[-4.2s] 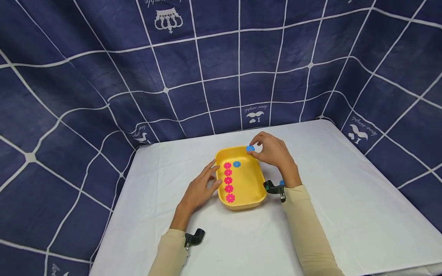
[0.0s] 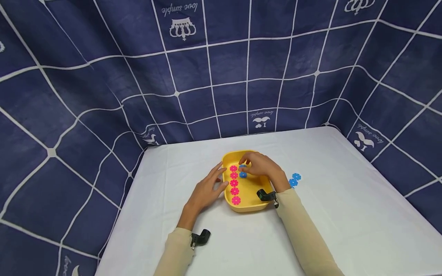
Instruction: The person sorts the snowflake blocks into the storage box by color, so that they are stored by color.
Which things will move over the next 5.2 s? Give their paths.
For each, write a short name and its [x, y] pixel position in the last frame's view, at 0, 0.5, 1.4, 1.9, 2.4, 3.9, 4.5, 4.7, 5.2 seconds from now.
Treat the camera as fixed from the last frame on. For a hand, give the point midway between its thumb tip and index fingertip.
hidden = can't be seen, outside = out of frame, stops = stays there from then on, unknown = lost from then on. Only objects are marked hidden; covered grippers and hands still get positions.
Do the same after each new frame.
blue snowflake block: [296, 177] [296, 177] [296, 177] [296, 177] [296, 177] [296, 172] [296, 169] [297, 166] [299, 155]
right hand: [238, 169] [238, 167] [259, 160] [285, 154] [300, 153] [295, 174] [294, 171] [295, 168] [297, 157]

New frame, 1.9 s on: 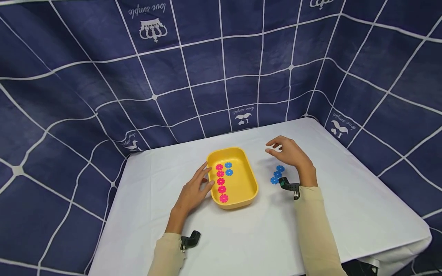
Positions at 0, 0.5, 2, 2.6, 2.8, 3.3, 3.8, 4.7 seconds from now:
blue snowflake block: [280, 169] [280, 169] [278, 165] [277, 163] [278, 159] [277, 148] [275, 144] [249, 149]
right hand: [266, 149] [280, 146] [278, 167] [276, 164] [277, 161] [277, 150] [275, 146] [249, 152]

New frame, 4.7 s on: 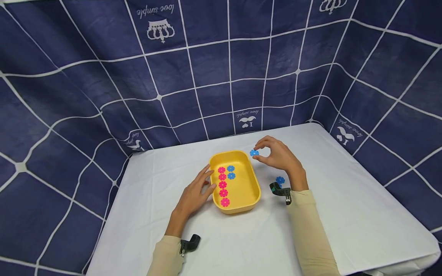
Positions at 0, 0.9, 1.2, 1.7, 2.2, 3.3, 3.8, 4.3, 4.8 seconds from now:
blue snowflake block: [254, 153] [234, 160] [232, 162] [227, 166] [225, 171] [229, 183] [230, 184] stops
right hand: [253, 156] [233, 163] [230, 165] [225, 170] [221, 175] [227, 187] [228, 187] [228, 186] [224, 176]

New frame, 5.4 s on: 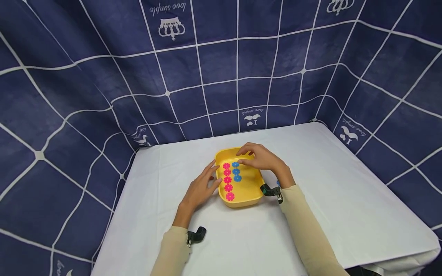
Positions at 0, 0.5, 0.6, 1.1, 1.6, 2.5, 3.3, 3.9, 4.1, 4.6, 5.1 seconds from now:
blue snowflake block: [285, 175] [285, 175] [285, 175] [285, 175] [285, 175] [285, 175] [284, 173] [281, 167] [280, 165] [280, 159] [267, 160]
right hand: [236, 161] [241, 161] [244, 161] [264, 160] [280, 160] [285, 174] [282, 175] [280, 170] [280, 167] [280, 162] [265, 163]

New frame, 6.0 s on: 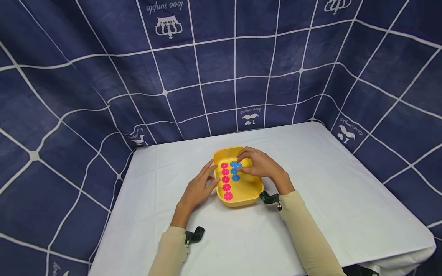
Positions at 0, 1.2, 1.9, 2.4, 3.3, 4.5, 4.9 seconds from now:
blue snowflake block: [238, 166] [229, 173] [233, 183] [234, 186] stops
right hand: [236, 169] [226, 177] [231, 187] [232, 190] [229, 175] [238, 166] [245, 168]

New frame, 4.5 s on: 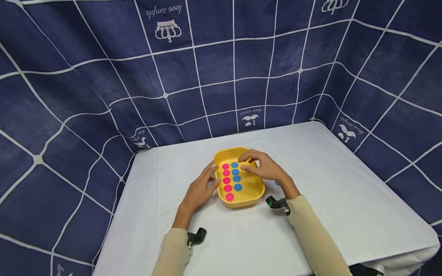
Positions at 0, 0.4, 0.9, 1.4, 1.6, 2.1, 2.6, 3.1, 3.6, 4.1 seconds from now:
blue snowflake block: [278, 182] [278, 182] [278, 182] [278, 182] [278, 182] [278, 182] [279, 178] [277, 175] [276, 171] [273, 165]
right hand: [238, 166] [245, 168] [261, 164] [277, 161] [279, 161] [278, 176] [278, 181] [275, 177] [275, 174] [271, 168]

